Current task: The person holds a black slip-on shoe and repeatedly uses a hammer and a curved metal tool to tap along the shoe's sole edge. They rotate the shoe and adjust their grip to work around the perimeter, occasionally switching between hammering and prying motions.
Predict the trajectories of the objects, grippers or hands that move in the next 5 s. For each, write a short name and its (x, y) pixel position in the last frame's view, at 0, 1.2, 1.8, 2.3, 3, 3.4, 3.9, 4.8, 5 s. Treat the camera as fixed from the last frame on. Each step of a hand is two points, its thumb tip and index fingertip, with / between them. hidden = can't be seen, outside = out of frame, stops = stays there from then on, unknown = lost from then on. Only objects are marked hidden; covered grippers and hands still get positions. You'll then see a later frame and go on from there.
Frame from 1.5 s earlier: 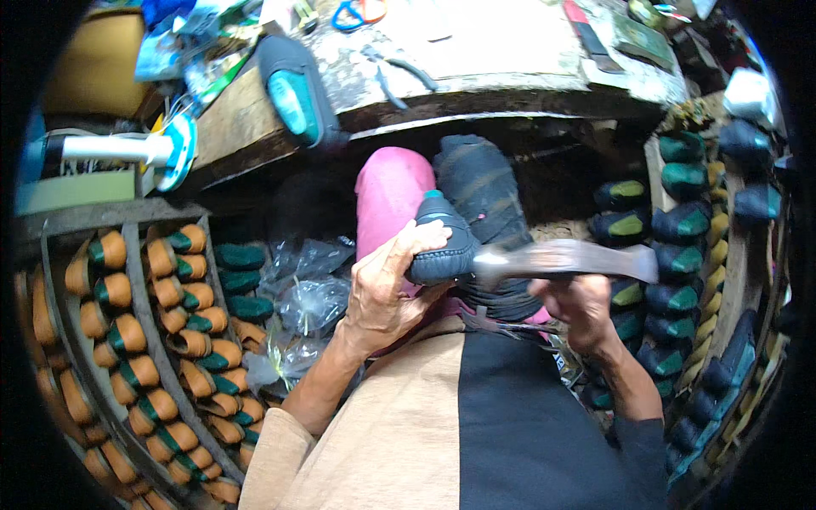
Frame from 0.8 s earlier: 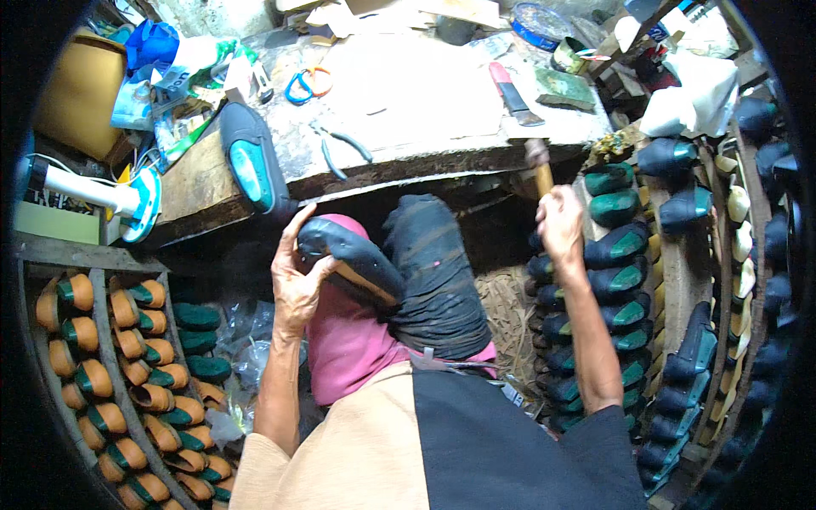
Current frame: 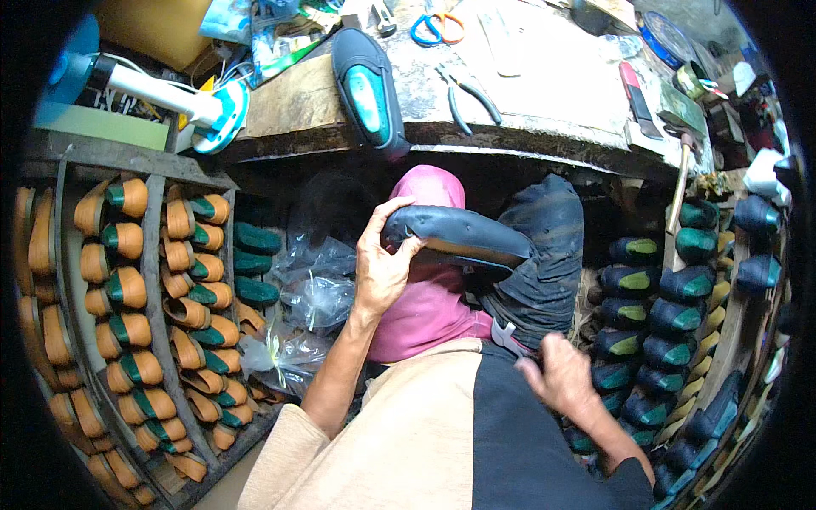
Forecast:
black slip-on shoe: (456, 237) (476, 258) (488, 259) (480, 255) (476, 260) (476, 250) (478, 248) (469, 241) (466, 240)
curved metal lasting pliers: (513, 342) (482, 294) (480, 296) (475, 307) (524, 308) (583, 126) (584, 55) (485, 195) (484, 195)
left hand: (427, 240)/(414, 202) (429, 267)/(441, 234) (441, 271)/(454, 239) (432, 281)/(441, 237) (462, 292)/(440, 265) (454, 245)/(444, 223) (460, 240)/(448, 223) stops
right hand: (528, 355)/(549, 345) (480, 314)/(495, 328) (480, 321)/(499, 332) (480, 324)/(488, 313) (512, 332)/(525, 354) (576, 154)/(592, 146) (579, 73)/(585, 71) (469, 224)/(480, 234) (467, 225)/(478, 233)

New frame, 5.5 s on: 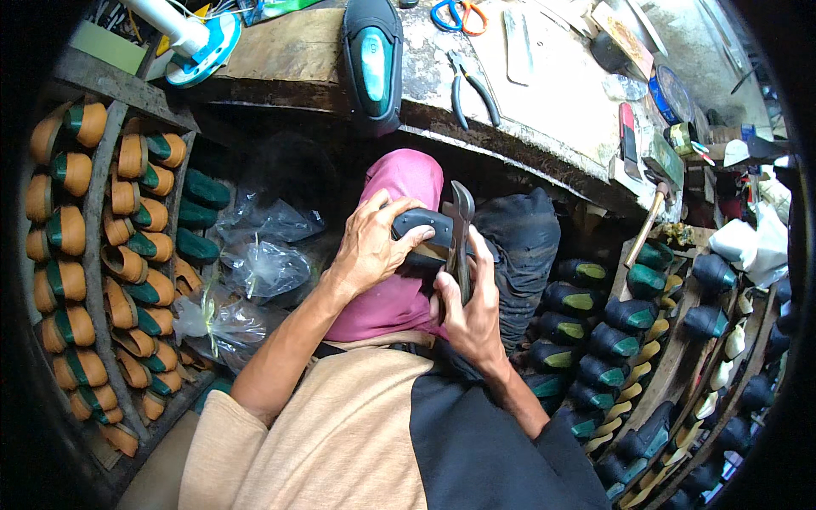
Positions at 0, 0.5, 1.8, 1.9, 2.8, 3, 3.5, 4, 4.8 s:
black slip-on shoe: (437, 238) (438, 243) (422, 238) (426, 240) (419, 242) (422, 246) (422, 243) (421, 229) (424, 234)
wooden-handled hammer: (649, 222) (649, 222) (631, 216) (619, 235) (506, 282) (479, 247) (478, 249) (452, 176) (500, 254)
curved metal lasting pliers: (460, 245) (491, 272) (431, 336) stops
left hand: (429, 235)/(416, 207) (424, 236)/(412, 207) (406, 261)/(391, 221) (409, 265)/(393, 223) (415, 256)/(398, 217) (415, 263)/(400, 223) (422, 249)/(402, 217) (406, 224)/(387, 195) (405, 237)/(384, 205)
right hand: (446, 277)/(469, 233) (453, 292)/(488, 256) (625, 239)/(609, 240) (610, 256)/(585, 257) (495, 300)/(498, 280) (489, 273)/(506, 278) (484, 276)/(504, 268) (472, 220)/(475, 217) (493, 276)/(495, 286)

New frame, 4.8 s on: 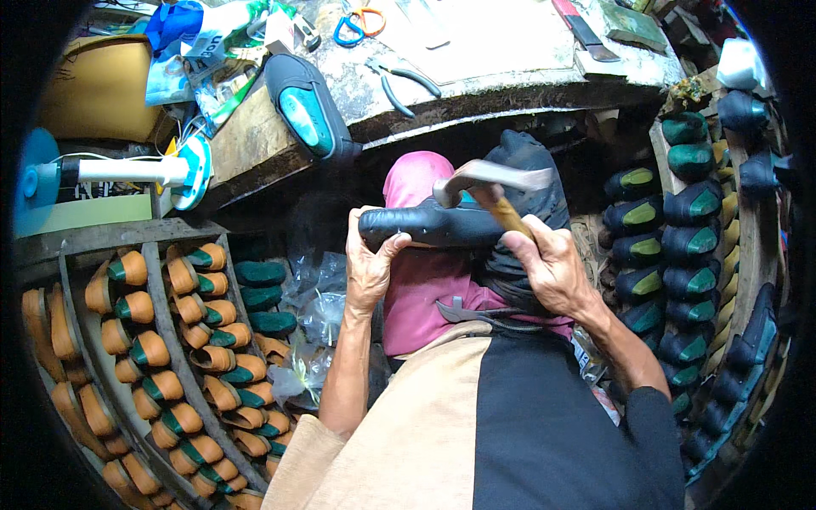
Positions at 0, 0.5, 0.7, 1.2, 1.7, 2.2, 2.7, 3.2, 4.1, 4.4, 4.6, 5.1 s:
black slip-on shoe: (431, 227) (525, 199) (528, 182) (504, 189) (479, 222) (480, 234) (479, 211) (485, 211) (493, 212) (495, 213) stops
wooden-handled hammer: (504, 210) (628, 100) (648, 76) (656, 101) stops
curved metal lasting pliers: (479, 316) (479, 316) (479, 316) (479, 316) (476, 321) (528, 290) (526, 191) (523, 196) (526, 213) (526, 216) (527, 226) (528, 267)
left hand: (413, 238)/(385, 219) (538, 222)/(517, 164) (544, 201)/(521, 143) (536, 164)/(502, 115) (498, 202)/(442, 148) (495, 221)/(443, 164) (499, 226)/(452, 193) (502, 231)/(470, 194) (510, 236)/(478, 190) (511, 238)/(480, 186) (512, 237)/(481, 183) (518, 206)/(493, 180)
right hand: (505, 236)/(517, 244) (634, 125)/(637, 116) (647, 94)/(656, 76) (512, 326)/(522, 313) (489, 307)/(503, 293) (549, 290)/(540, 291) (558, 201)/(576, 186) (560, 200)/(571, 185) (552, 221)/(580, 210) (546, 222)/(577, 229) (538, 230)/(559, 254) (536, 248)/(538, 278)

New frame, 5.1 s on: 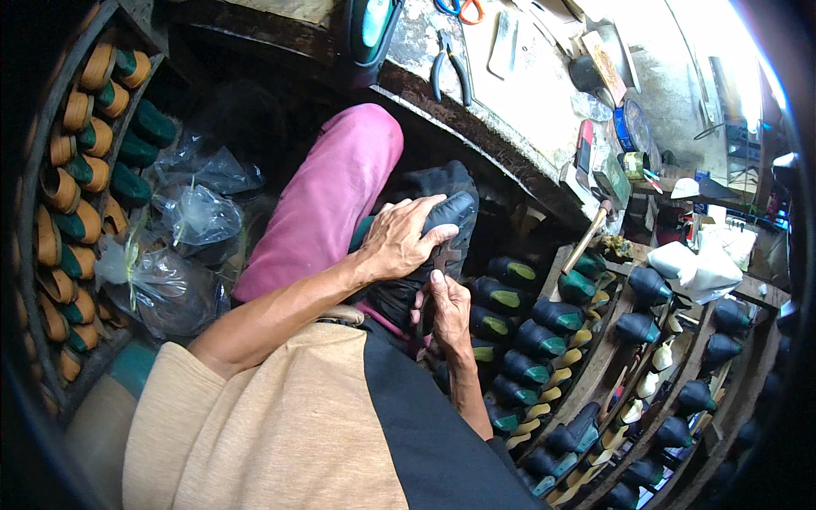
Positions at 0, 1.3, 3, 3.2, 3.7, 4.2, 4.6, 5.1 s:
black slip-on shoe: (431, 224) (396, 230) (417, 245) (412, 244) (416, 242) (409, 242) (419, 240) (419, 227)
curved metal lasting pliers: (433, 283) (543, 102) (472, 200) (469, 219) (524, 206) (541, 223) (485, 203) (563, 137)
left hand: (454, 230)/(441, 195) (434, 198)/(436, 163) (445, 218)/(452, 179) (450, 213)/(451, 176) (452, 212)/(454, 176) (450, 215)/(451, 175) (450, 227)/(454, 175) (446, 229)/(439, 161)
right hand: (437, 271)/(421, 297) (530, 116)/(531, 116) (446, 217)/(448, 215) (454, 246)/(462, 225) (497, 244)/(534, 193) (495, 258)/(528, 224) (482, 232)/(500, 191) (553, 154)/(569, 131)

